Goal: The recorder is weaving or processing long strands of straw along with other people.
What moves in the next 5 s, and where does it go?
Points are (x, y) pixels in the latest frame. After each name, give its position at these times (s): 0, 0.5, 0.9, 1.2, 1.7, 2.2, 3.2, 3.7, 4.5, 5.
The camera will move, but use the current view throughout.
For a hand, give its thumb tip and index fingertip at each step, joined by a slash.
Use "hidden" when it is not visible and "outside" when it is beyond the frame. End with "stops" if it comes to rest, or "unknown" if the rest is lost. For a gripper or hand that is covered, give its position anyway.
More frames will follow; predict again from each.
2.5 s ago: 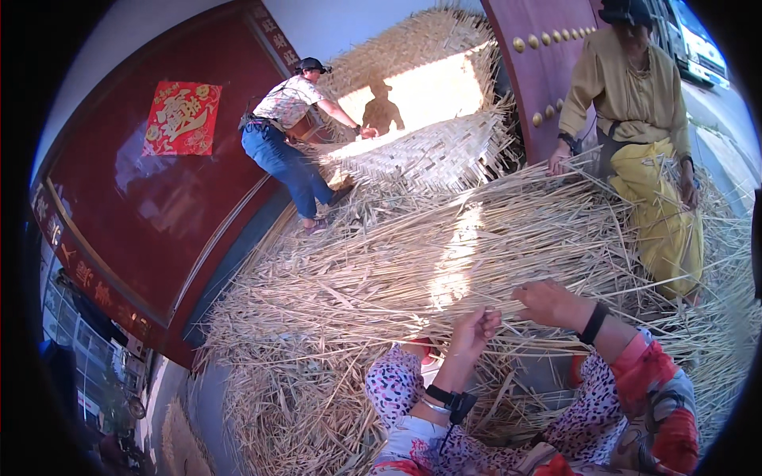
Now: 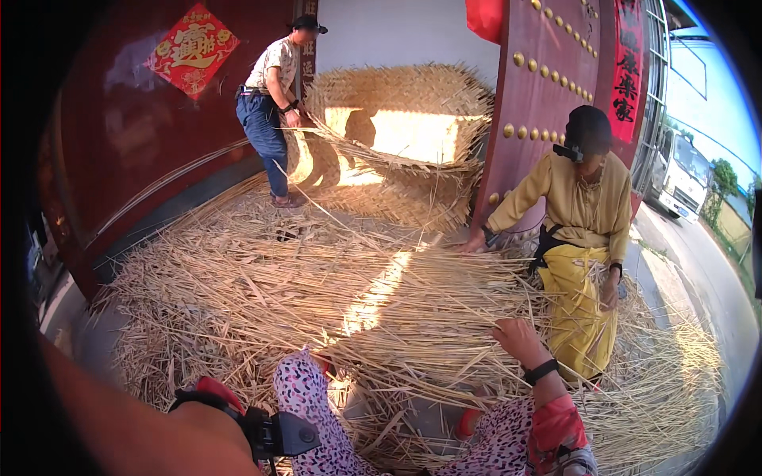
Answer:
long thin straw stalk: (407, 267) (400, 255) (419, 267) (427, 279) (401, 288) (399, 291) (417, 317) (426, 318) (421, 310) (417, 311)
right hand: (489, 330)/(495, 331) (500, 325)/(507, 325) (501, 322)/(508, 323) (498, 325)/(506, 327) (514, 330)/(517, 333) (502, 335)/(508, 339) (457, 345)/(461, 342) (466, 331)/(473, 334) (456, 318)/(458, 319) (449, 319)/(449, 323)

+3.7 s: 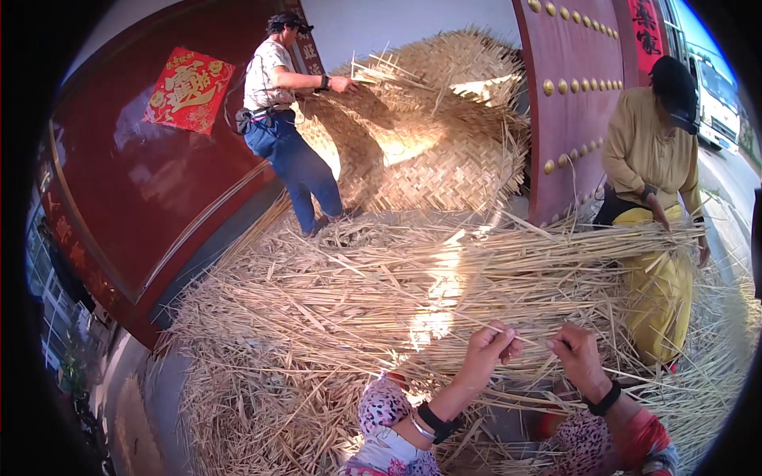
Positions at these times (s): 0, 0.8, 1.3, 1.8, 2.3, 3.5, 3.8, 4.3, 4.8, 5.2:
long thin straw stalk: (500, 333) (494, 328) (489, 329) (490, 328) (470, 324) hidden hidden hidden hidden hidden
left hand: (505, 330)/(509, 336) (493, 320)/(494, 327) (499, 324)/(506, 332) (495, 323)/(496, 330) (475, 319)/(474, 327) (333, 303)/(364, 303) (388, 314)/(410, 322) (382, 320)/(396, 326) stops
right hand: (546, 344)/(554, 345) (535, 333)/(538, 332) (527, 336)/(527, 337) (516, 345)/(524, 344) (579, 287)/(575, 290) (563, 338)/(564, 324) (542, 394)/(543, 387) (516, 396)/(513, 383) (523, 396)/(522, 385) (498, 357)/(502, 357)

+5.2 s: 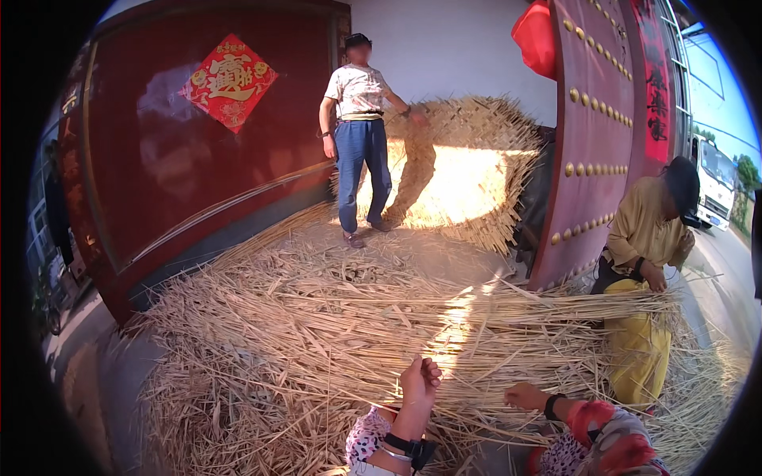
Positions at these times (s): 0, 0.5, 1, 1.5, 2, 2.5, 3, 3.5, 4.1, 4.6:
long thin straw stalk: (458, 393) (449, 355) (467, 361) (478, 357) (506, 369) (494, 364) (495, 367) (497, 370) (512, 372) (511, 372)
left hand: (411, 354)/(423, 362) (425, 356)/(435, 363) (443, 355)/(451, 363) (456, 351)/(461, 361) (496, 366)/(498, 379) (466, 360)/(469, 366) (476, 360)/(475, 369) (479, 364)/(480, 369) (501, 365)/(505, 369) (502, 368)/(507, 371)
right hand: (500, 400)/(503, 401) (524, 363)/(527, 362) (556, 369)/(560, 369) (583, 367)/(590, 371) (607, 360)/(614, 365) (611, 364)/(617, 370) (590, 378)/(595, 380) (586, 379)/(592, 382) (576, 402)/(581, 398) (571, 394)/(574, 391)

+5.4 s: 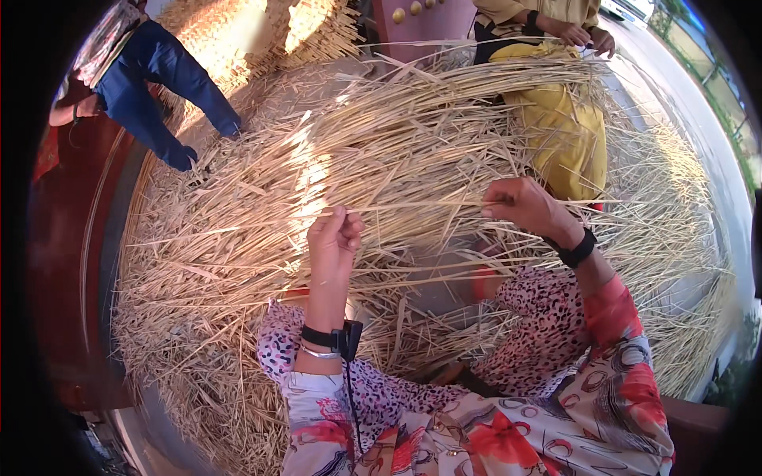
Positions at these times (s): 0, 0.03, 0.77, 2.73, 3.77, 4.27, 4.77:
long thin straw stalk: (357, 209) (362, 210) (369, 230) (319, 361) (245, 304) (283, 323) (247, 253)
left hand: (336, 206)/(342, 212) (339, 206)/(345, 212) (351, 231)/(360, 233) unknown
right hand: (487, 210)/(491, 203) (483, 212)/(487, 204) (427, 208)/(433, 204) (466, 294)/(476, 288) (487, 284)/(492, 280) (499, 295)/(502, 293) (512, 288)/(520, 286)

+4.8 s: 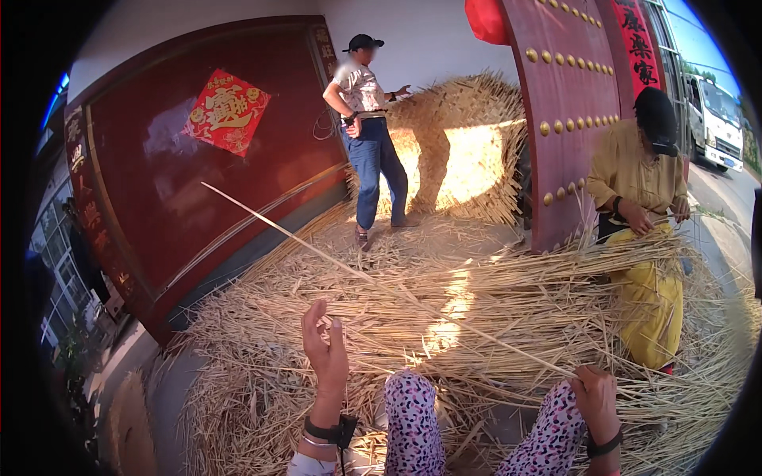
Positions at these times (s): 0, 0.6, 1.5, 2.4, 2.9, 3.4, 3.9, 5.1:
long thin straw stalk: (423, 307) (427, 316) (398, 320) (368, 368) (375, 367) (422, 354) (435, 347) (467, 332)
left hand: (332, 322)/(315, 302) (320, 322)/(296, 300) (387, 363)/(388, 351) (364, 377)/(364, 369) (364, 357)/(370, 362) (413, 348)/(420, 356) (428, 341)/(433, 348) (462, 326)/(463, 332)
right hand: (568, 381)/(574, 381) (581, 380)/(584, 381) (587, 379)/(596, 380) (597, 365)/(603, 359) (627, 371)/(629, 362) unknown

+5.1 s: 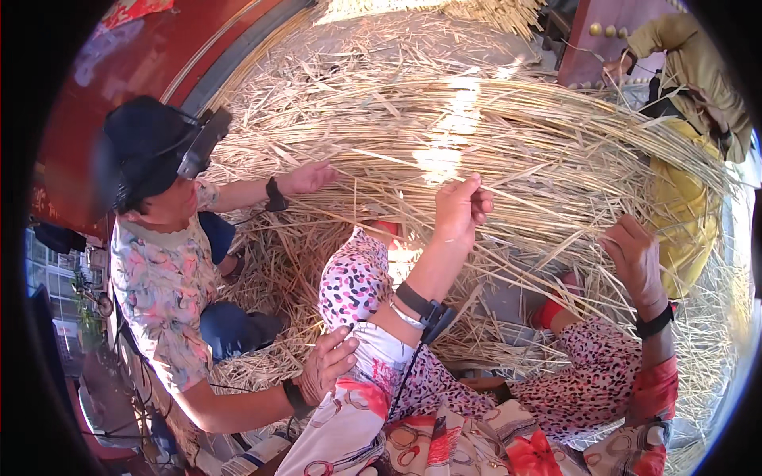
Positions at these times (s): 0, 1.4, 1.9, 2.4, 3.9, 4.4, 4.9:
long thin straw stalk: (479, 187) (511, 197) (552, 219) (531, 209) (535, 212) (522, 191) (535, 200)
left hand: (469, 173)/(470, 182) (507, 188)/(511, 195) (551, 213)/(554, 225) (520, 205)/(529, 217) (528, 210)/(533, 220) (524, 198)/(524, 205) (532, 214)/(525, 225)
right hand: (598, 239)/(605, 235) (603, 218)/(609, 220) (610, 236)/(615, 244) unknown

